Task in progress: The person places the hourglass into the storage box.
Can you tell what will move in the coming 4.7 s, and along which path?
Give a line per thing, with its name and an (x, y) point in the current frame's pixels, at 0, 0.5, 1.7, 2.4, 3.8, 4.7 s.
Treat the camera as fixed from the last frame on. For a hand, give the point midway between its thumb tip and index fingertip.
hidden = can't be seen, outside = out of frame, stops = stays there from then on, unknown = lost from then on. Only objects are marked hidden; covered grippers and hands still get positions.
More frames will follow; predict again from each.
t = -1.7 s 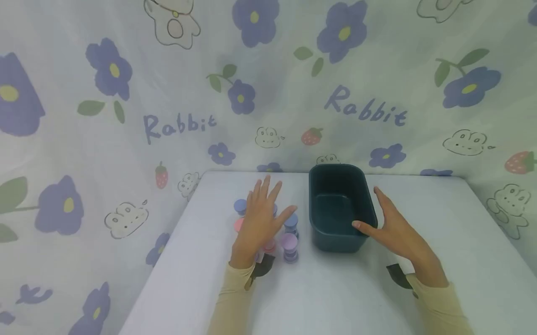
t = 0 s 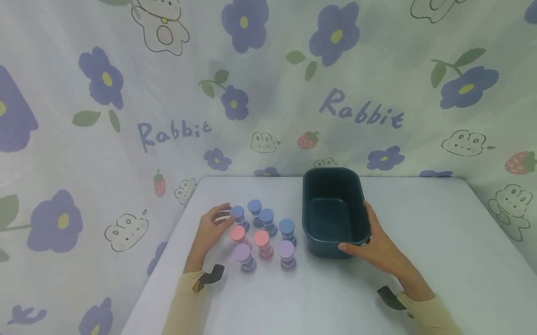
blue hourglass: (239, 218) (240, 218) (231, 201) (254, 183) (317, 171) (319, 184)
left hand: (223, 212) (227, 214) (216, 194) (241, 174) (309, 160) (311, 175)

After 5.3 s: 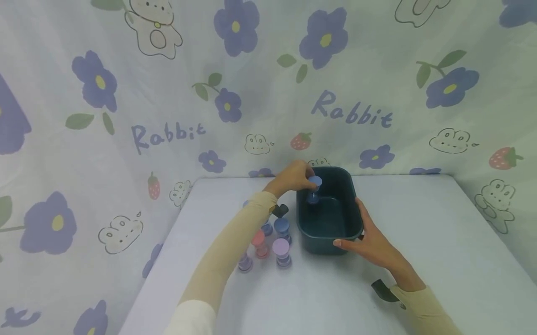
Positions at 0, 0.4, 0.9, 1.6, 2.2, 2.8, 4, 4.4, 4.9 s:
left hand: (307, 182) (308, 184) (307, 185) (305, 190) (304, 190) (305, 178) (234, 191) (220, 206) (219, 225)

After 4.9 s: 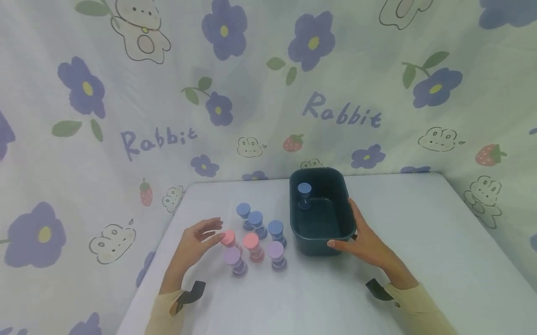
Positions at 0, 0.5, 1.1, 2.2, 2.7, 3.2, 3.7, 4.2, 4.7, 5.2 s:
pink hourglass: (230, 242) (230, 242) (228, 240) (231, 205) (257, 186) (281, 181) (299, 188) (305, 194) (306, 200) (306, 204)
left hand: (212, 229) (215, 237) (217, 237) (216, 198) (244, 178) (270, 172) (291, 179) (297, 187) (300, 192) (301, 197)

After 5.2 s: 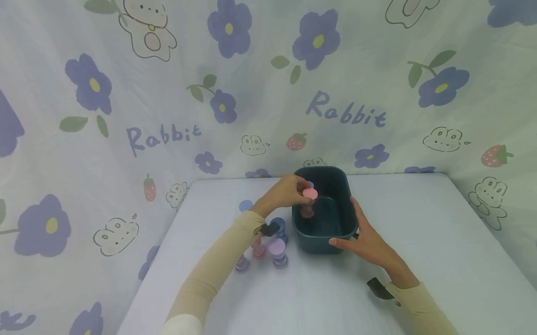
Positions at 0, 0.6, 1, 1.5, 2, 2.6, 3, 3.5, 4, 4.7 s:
left hand: (303, 195) (302, 202) (302, 203) (301, 203) (300, 203) (298, 188) (271, 184) (237, 204) (220, 227) (226, 251)

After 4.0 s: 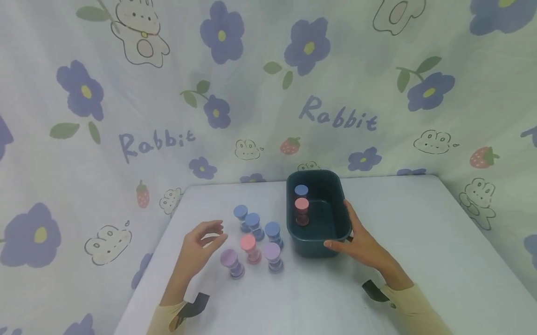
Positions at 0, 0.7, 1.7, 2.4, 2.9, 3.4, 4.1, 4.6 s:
purple hourglass: (232, 263) (232, 264) (228, 262) (228, 246) (240, 230) (259, 213) (286, 204) (298, 210)
left hand: (214, 232) (220, 256) (217, 257) (215, 239) (228, 221) (247, 203) (276, 193) (292, 199)

